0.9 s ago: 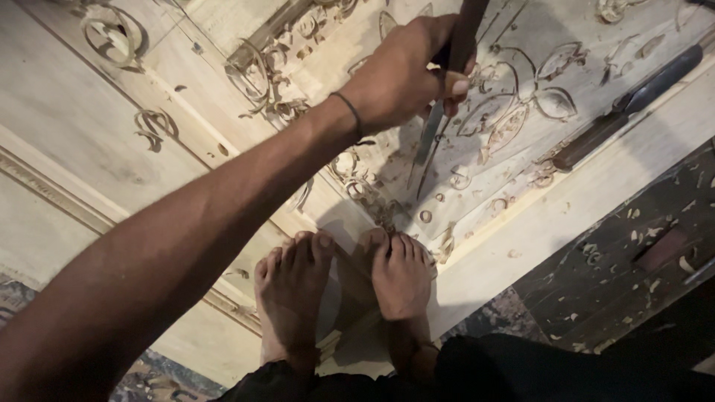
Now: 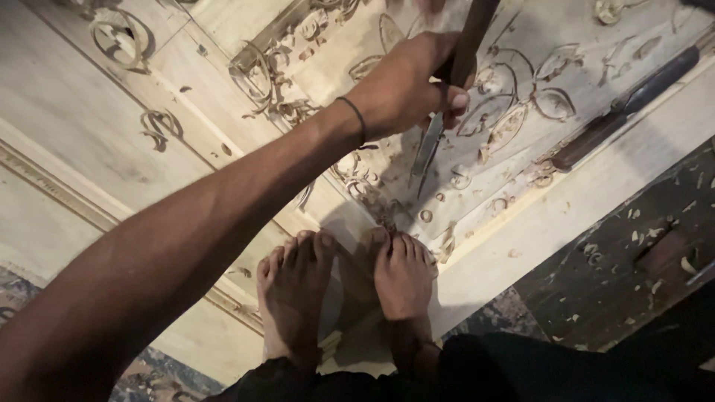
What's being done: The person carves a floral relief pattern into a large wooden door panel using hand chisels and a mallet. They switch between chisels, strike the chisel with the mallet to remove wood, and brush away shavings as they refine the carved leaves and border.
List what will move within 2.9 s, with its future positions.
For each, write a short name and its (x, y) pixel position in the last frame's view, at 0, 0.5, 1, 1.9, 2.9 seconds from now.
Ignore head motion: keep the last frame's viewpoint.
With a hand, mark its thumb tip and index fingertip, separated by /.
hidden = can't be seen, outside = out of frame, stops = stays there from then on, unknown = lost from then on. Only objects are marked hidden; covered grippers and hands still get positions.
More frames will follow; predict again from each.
wooden-handled chisel with a narrow steel blade: (452, 80) (479, 87) (514, 108) (527, 160) (432, 26)
left hand: (465, 96)/(458, 85) (482, 107)/(478, 100) (499, 131)/(503, 125) (498, 165)/(508, 175) (452, 24)/(443, 22)
right hand: (386, 245)/(394, 237) (387, 247)/(398, 242) (388, 255)/(378, 230) (375, 248)/(379, 219) (605, 81)/(564, 16)

